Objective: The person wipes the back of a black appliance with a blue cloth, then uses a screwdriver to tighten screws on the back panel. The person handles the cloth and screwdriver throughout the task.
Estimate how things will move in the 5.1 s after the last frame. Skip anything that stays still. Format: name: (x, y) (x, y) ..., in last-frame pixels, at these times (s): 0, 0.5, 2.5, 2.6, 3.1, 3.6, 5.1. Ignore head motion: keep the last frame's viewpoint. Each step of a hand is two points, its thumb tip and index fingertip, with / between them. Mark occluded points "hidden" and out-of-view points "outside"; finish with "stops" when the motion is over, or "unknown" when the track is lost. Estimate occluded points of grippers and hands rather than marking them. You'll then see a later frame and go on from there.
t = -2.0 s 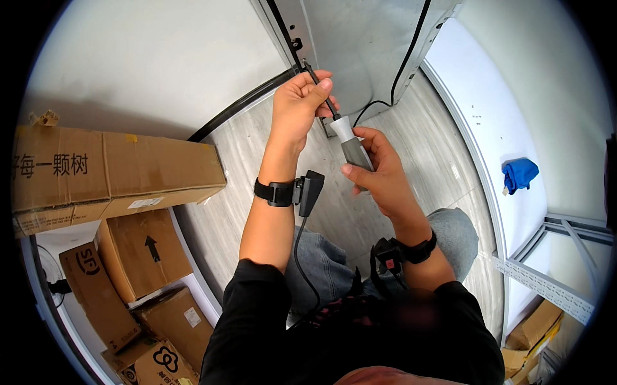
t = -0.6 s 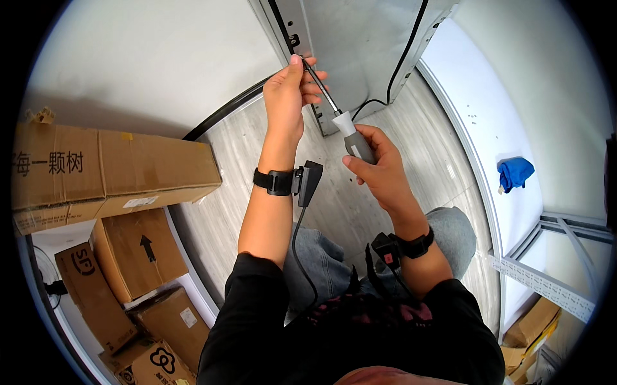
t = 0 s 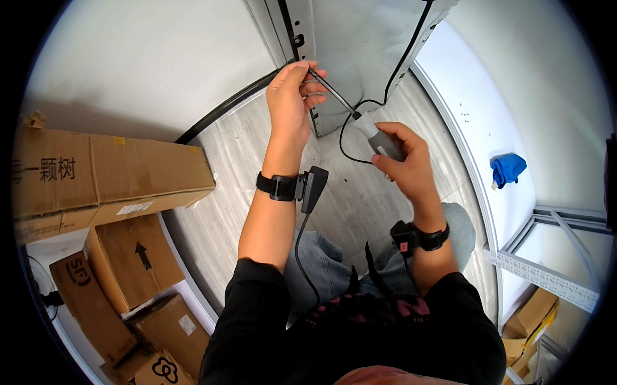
gray and white screwdriver: (366, 126) (466, 111) (414, 114) (406, 113) (354, 145) (345, 139) (339, 141)
left hand: (300, 64)/(313, 65) (379, 70)/(385, 77) (374, 109)/(383, 104) (362, 106)/(372, 100) (313, 93)/(329, 90) (309, 91)/(321, 85) (315, 91)/(322, 87)
right hand: (374, 158)/(375, 129) (488, 138)/(479, 115) (439, 125)/(430, 118) (432, 124)/(423, 118) (369, 157)/(362, 153) (361, 152)/(351, 150) (350, 159)/(341, 153)

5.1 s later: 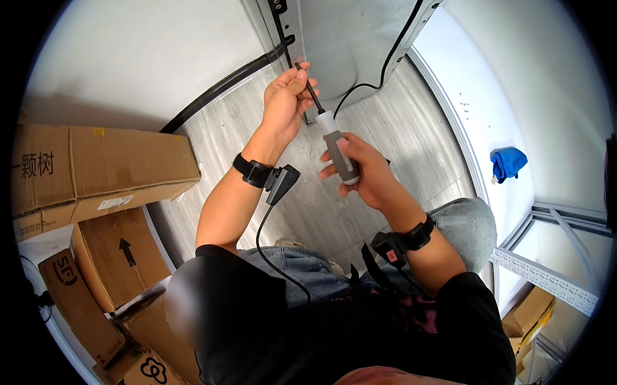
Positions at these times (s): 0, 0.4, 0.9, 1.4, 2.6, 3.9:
gray and white screwdriver: (328, 126) (330, 125) (330, 126) (328, 128) (337, 128) (509, 138)
small metal screw: (295, 63) (295, 61) (295, 61) (295, 62) hidden (453, 117)
left hand: (302, 71)/(311, 67) (304, 71)/(311, 67) (305, 70)/(311, 67) (298, 70)/(309, 65) (291, 65)/(307, 63) (450, 114)/(453, 117)
right hand: (339, 147)/(329, 140) (335, 151)/(330, 142) (329, 155)/(331, 144) (342, 149)/(333, 141) (353, 147)/(341, 141) (514, 153)/(506, 146)

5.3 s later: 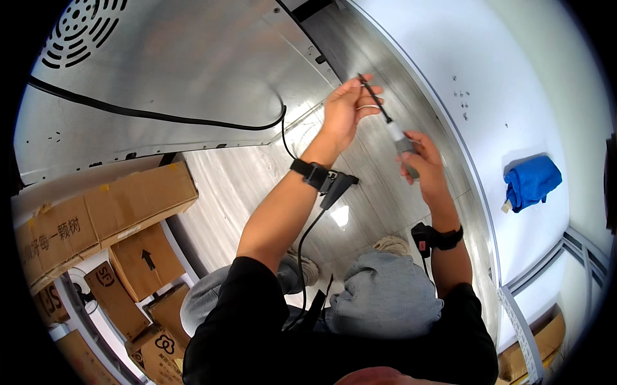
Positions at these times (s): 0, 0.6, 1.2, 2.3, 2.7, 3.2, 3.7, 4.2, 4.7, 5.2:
gray and white screwdriver: (396, 133) (355, 106) (356, 104) (349, 107) (348, 106) (349, 106) (351, 108) (354, 111) (367, 116) (454, 156)
left hand: (356, 80)/(370, 77) (315, 56)/(327, 51) (319, 52)/(328, 52) (330, 57)/(327, 54) (329, 58)/(327, 54) (326, 54)/(327, 53) (326, 55)/(327, 52) (318, 45)/(326, 54) (335, 65)/(344, 73) (437, 106)/(437, 112)
right hand: (407, 156)/(406, 136) (376, 132)/(368, 118) (381, 126)/(365, 118) (363, 129)/(360, 114) (358, 129)/(358, 113) (363, 128)/(356, 115) (360, 126)/(356, 114) (362, 128)/(358, 114) (376, 135)/(371, 120) (454, 175)/(453, 160)

